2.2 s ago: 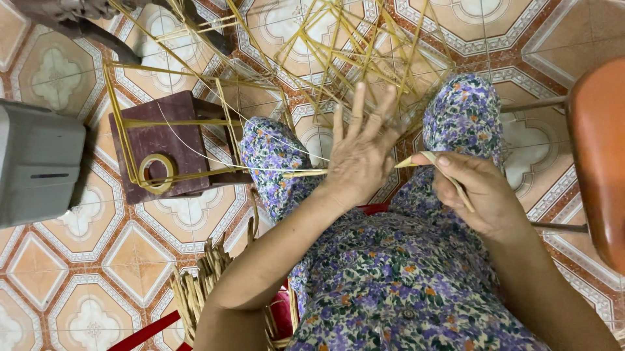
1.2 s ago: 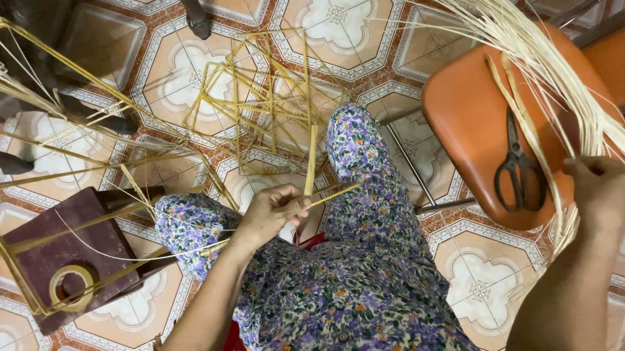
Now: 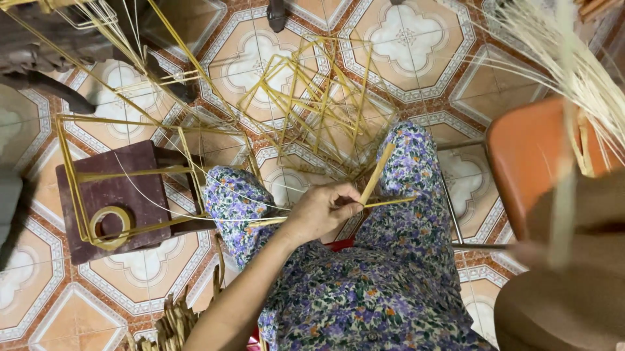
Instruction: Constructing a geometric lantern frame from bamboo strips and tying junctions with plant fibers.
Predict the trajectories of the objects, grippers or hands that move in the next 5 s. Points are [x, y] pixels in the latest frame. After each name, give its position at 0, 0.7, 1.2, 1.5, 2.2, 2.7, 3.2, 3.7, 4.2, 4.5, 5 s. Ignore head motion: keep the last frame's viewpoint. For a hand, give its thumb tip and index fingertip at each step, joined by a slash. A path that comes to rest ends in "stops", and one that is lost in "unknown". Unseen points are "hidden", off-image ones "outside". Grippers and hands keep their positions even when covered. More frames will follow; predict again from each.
short flat tan fiber strip: [377, 174] [384, 176] [384, 180] [378, 179] [389, 193] [396, 199] [386, 164] [372, 217] [379, 167] [371, 203] [385, 218]
thin white strand: [564, 137] [400, 161] [406, 195] [395, 198] [405, 215] [409, 204] [405, 198] [412, 201] [412, 198] stops
left hand: [361, 211]/[358, 205] [362, 210]/[357, 205] [362, 212]/[357, 205] [360, 208]/[353, 201] [362, 209]/[359, 202] [364, 209]/[359, 202] [364, 201]/[360, 198] [362, 215]/[363, 210] [371, 201]/[368, 202] [375, 199]/[366, 198] [400, 203]/[397, 193]
right hand: [478, 207]/[478, 187] [394, 160]/[391, 155] [392, 189]/[388, 181] [402, 198]/[394, 194] [444, 211]/[436, 202] [421, 208]/[415, 203] [412, 229]/[407, 227] [375, 228]/[372, 214] [406, 220]/[384, 216] [386, 219]/[384, 191] [395, 226]/[387, 232]

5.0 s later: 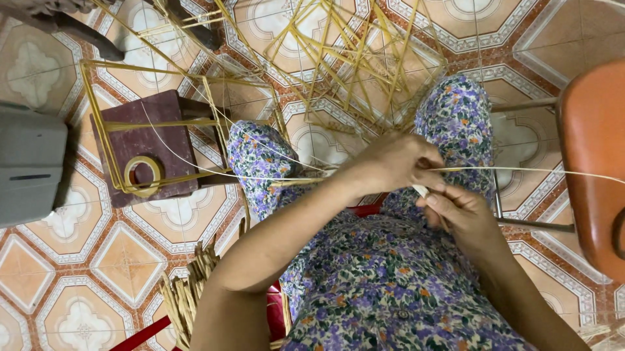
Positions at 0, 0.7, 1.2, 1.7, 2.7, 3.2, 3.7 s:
short flat tan fiber strip: [421, 191] [443, 192] [424, 164] [433, 184] [437, 178] [430, 156] [430, 161]
thin white strand: [459, 169] [319, 166] [316, 167] [322, 165] hidden hidden hidden
left hand: [441, 176]/[438, 164] [409, 162]/[433, 158] [412, 167]/[413, 166] [423, 189]/[428, 175] [433, 188]/[436, 178] [427, 174]/[425, 175] [427, 174]/[423, 177]
right hand: [430, 200]/[420, 206] [451, 196]/[430, 195] [463, 190]/[438, 181] [445, 194]/[432, 200] [444, 186]/[431, 188] outside outside

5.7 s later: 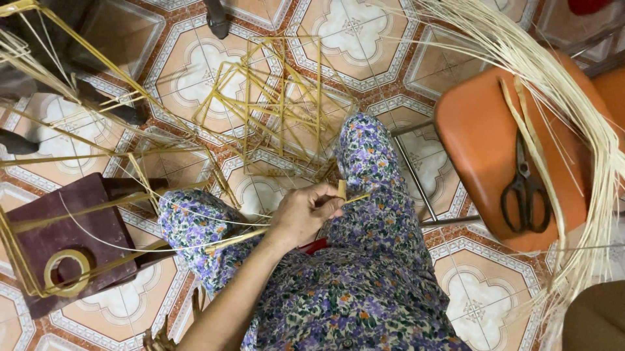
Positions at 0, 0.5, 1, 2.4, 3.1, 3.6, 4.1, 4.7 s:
short flat tan fiber strip: [342, 189] [345, 190] [347, 192] [356, 207] hidden hidden [357, 206] [356, 210]
thin white strand: hidden [343, 173] [342, 188] [383, 191] [393, 186] [389, 185] [378, 187] [374, 190]
long flat tan fiber strip: [532, 132] hidden hidden hidden [528, 110] [553, 92] [526, 124] [468, 196]
left hand: [340, 202]/[340, 203] [342, 202]/[341, 196] [341, 204]/[339, 194] [341, 208]/[348, 205] [357, 201]/[355, 198] [353, 203]/[351, 200] [337, 202]/[346, 187] [341, 207]/[348, 196]

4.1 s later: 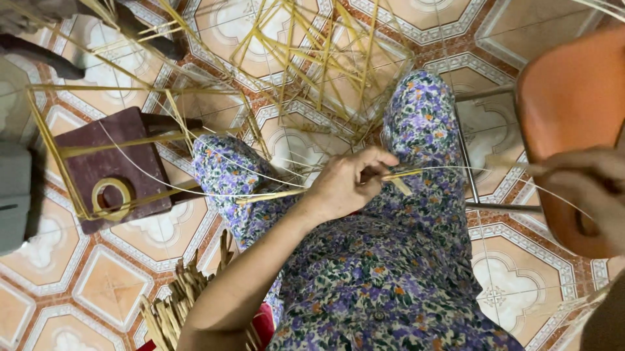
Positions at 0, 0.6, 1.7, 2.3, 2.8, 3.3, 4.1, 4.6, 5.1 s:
short flat tan fiber strip: [401, 185] [400, 190] [398, 168] hidden hidden hidden hidden hidden hidden
thin white strand: [430, 168] [424, 170] [416, 174] [432, 170] [562, 206] [439, 172] [438, 170] [443, 170] [450, 171]
long flat tan fiber strip: outside [541, 195] [531, 178] [375, 128] [405, 115] [450, 149] [404, 97] [388, 135] [413, 206]
left hand: [380, 178]/[392, 163] [383, 184]/[393, 173] [392, 174]/[388, 172] [396, 172]/[386, 160] [393, 174]/[388, 168] [387, 188]/[394, 178] [401, 172]/[396, 176] [404, 171]/[398, 176] [437, 167]/[433, 165]

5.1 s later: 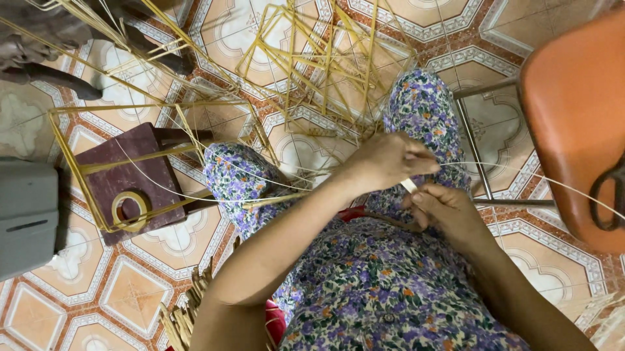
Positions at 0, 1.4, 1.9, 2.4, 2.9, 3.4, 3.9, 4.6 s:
thin white strand: [449, 163] [423, 68] [471, 91] [482, 104] [469, 74] [487, 97] [449, 70] [454, 68]
long flat tan fiber strip: [415, 200] [409, 202] [470, 171] [468, 175] [467, 178] [439, 191] [415, 194] [446, 166]
left hand: [435, 160]/[432, 158] [400, 158]/[397, 179] [406, 170]/[411, 164] [405, 170]/[404, 167] [415, 171]/[408, 165] [407, 162]/[402, 160] [410, 173]/[404, 167] [398, 168]/[399, 160]
right hand: [417, 195]/[405, 203] [419, 197]/[411, 191] [476, 171]/[451, 185] [493, 124]/[474, 137] [477, 176]/[460, 197] [403, 121]/[403, 127] [415, 209]/[406, 212] [479, 154]/[468, 148]

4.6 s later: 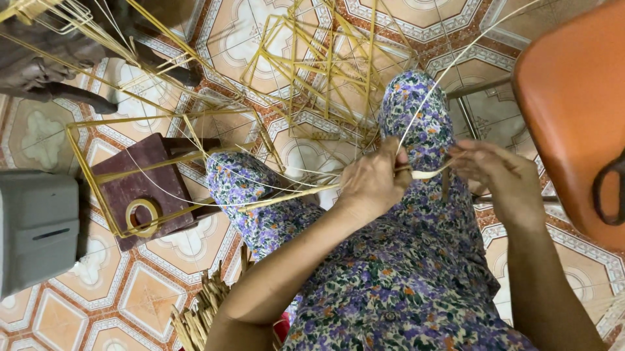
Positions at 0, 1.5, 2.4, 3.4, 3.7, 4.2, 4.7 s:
thin white strand: [447, 70] [456, 77] [459, 76] [458, 68] [481, 57] [471, 53] [455, 55]
long flat tan fiber strip: [444, 168] [420, 188] [479, 161] [485, 164] [442, 140] [429, 103] [453, 102]
black scissors: [611, 182] [611, 182] [611, 182] [611, 182] [611, 182] outside [463, 197]
left hand: [396, 170]/[396, 163] [396, 175]/[401, 167] [404, 183]/[407, 162] [429, 180]/[430, 166] [420, 164]/[420, 163] [423, 147]/[420, 135] [432, 148]/[426, 140]
right hand: [477, 154]/[466, 149] [418, 159]/[414, 154] [526, 162]/[508, 180] outside/[615, 171] outside [623, 205]/outside [483, 224]/[477, 184]

